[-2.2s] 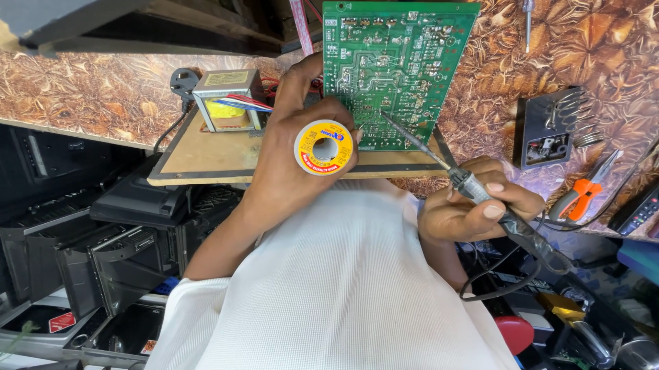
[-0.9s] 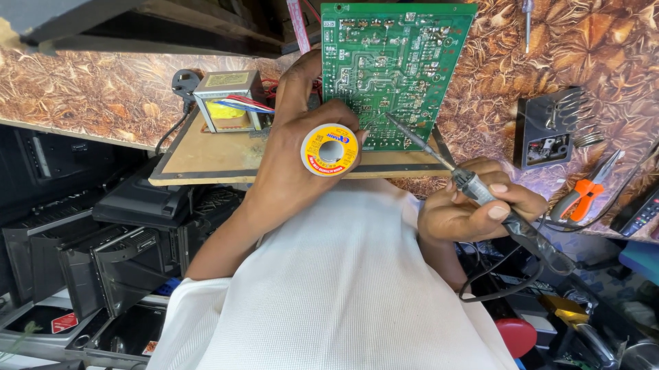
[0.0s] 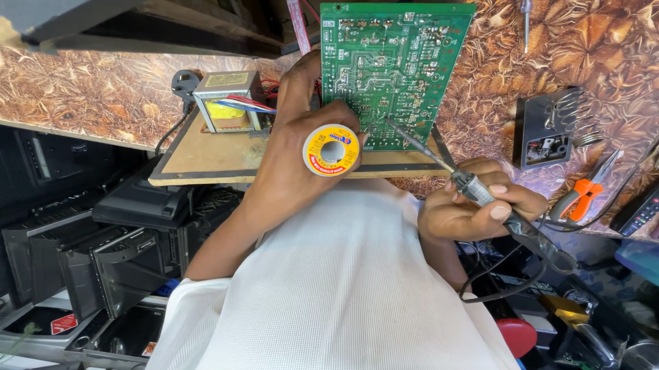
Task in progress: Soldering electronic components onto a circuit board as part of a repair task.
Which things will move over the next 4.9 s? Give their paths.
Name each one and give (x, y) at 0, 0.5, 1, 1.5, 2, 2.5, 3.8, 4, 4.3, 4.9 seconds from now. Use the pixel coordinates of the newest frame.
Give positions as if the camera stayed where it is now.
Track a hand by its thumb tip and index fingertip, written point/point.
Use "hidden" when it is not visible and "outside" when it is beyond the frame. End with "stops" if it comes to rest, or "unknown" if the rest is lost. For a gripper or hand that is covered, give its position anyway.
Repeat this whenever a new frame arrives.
solder wire spool with yellow label: (332, 150) (332, 150) (315, 147) (284, 147) stops
left hand: (367, 136)/(353, 135) (368, 136)/(352, 136) (360, 131)/(348, 134) (337, 122)/(331, 128) stops

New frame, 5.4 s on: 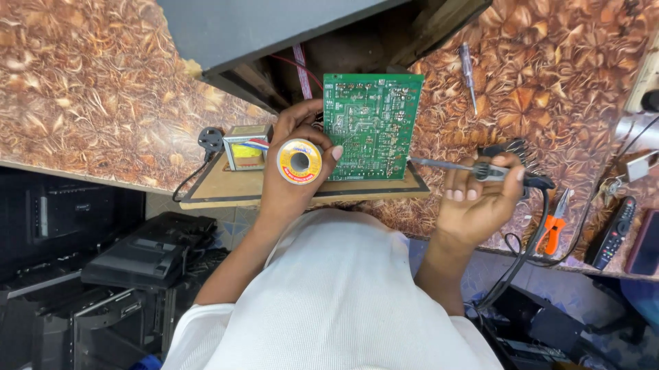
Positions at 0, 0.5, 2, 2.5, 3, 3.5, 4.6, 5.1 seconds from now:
soldering iron with black and grey handle: (490, 172) outside (453, 185) (457, 189) (454, 183) (463, 176) (592, 235) (550, 176)
right hand: (523, 176)/(501, 166) outside (473, 184)/(464, 180) (479, 190)/(468, 186) (476, 181)/(463, 178) (489, 172)/(469, 173) (519, 218)/(598, 217) (521, 186)/(555, 183)

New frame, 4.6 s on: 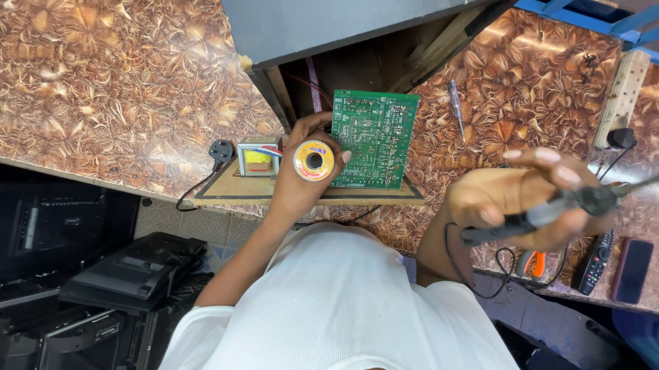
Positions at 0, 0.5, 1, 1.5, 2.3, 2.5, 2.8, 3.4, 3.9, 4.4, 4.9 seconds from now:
soldering iron with black and grey handle: (556, 208) (522, 167) (462, 179) (453, 173) (446, 161) (439, 157) (430, 154) (434, 161) stops
left hand: (347, 154)/(338, 158) (345, 153)/(338, 156) (346, 149)/(340, 155) (347, 154)/(340, 156) (341, 142)/(331, 145) (341, 142)/(332, 145) (343, 142)/(332, 146) (345, 143)/(335, 146) stops
right hand: (498, 201)/(558, 189) (499, 177)/(526, 173) (482, 185)/(480, 177) (470, 172)/(465, 172) (460, 160)/(457, 161) (450, 151)/(450, 159) (439, 146)/(442, 154) (449, 153)/(447, 162) (450, 154)/(449, 163) (452, 158)/(450, 163) (453, 161)/(457, 156)

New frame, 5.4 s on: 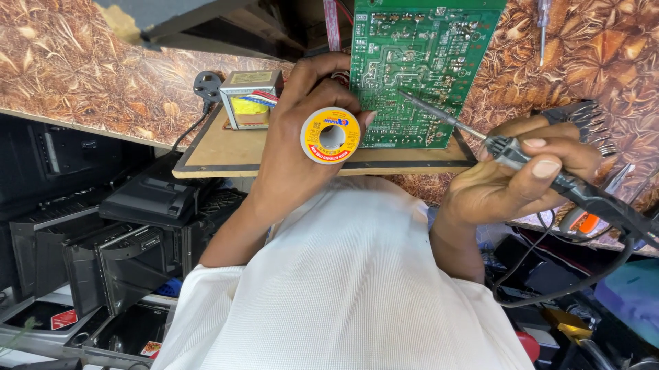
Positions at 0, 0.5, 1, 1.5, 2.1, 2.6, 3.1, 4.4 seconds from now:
soldering iron with black and grey handle: (515, 156) (563, 153) (582, 148) (558, 157) (516, 153) (510, 153) (509, 153) (517, 156)
solder wire spool with yellow label: (331, 136) (350, 126) (393, 61) (377, 48) (384, 63) (383, 61) (383, 61) (379, 56)
left hand: (370, 113)/(354, 116) (397, 96)/(379, 96) (395, 48)/(412, 42) (415, 34)/(400, 31) (397, 39)/(404, 43) (394, 40)/(401, 43) (396, 45)/(404, 43) (388, 44)/(405, 34)
right hand: (553, 156)/(540, 155) (587, 172)/(578, 151) (601, 175)/(597, 143) (565, 173)/(576, 155) (509, 171)/(519, 153) (501, 171)/(514, 151) (501, 171)/(516, 151) (513, 175)/(523, 156)

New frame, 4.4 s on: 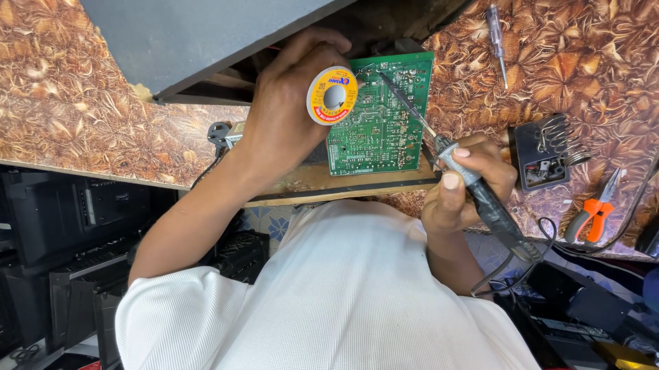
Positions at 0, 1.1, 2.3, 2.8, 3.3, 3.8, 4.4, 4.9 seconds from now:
soldering iron with black and grey handle: (456, 161) (453, 158) (460, 159) (471, 167) (475, 159) (472, 159) (465, 154) (466, 154)
solder wire spool with yellow label: (333, 96) (334, 99) (332, 98) (340, 104) (358, 104) (361, 93) stops
left hand: (340, 87)/(347, 78) (337, 89)/(347, 84) (337, 85)/(346, 81) (353, 88)/(354, 87) (358, 92)/(359, 89) (354, 91)/(366, 80) stops
right hand: (454, 176)/(463, 161) (448, 172)/(459, 154) (461, 174)/(471, 155) (470, 179)/(479, 164) (471, 174)/(483, 155) (469, 173)/(479, 154) (462, 170)/(471, 148) (465, 168)/(473, 148)

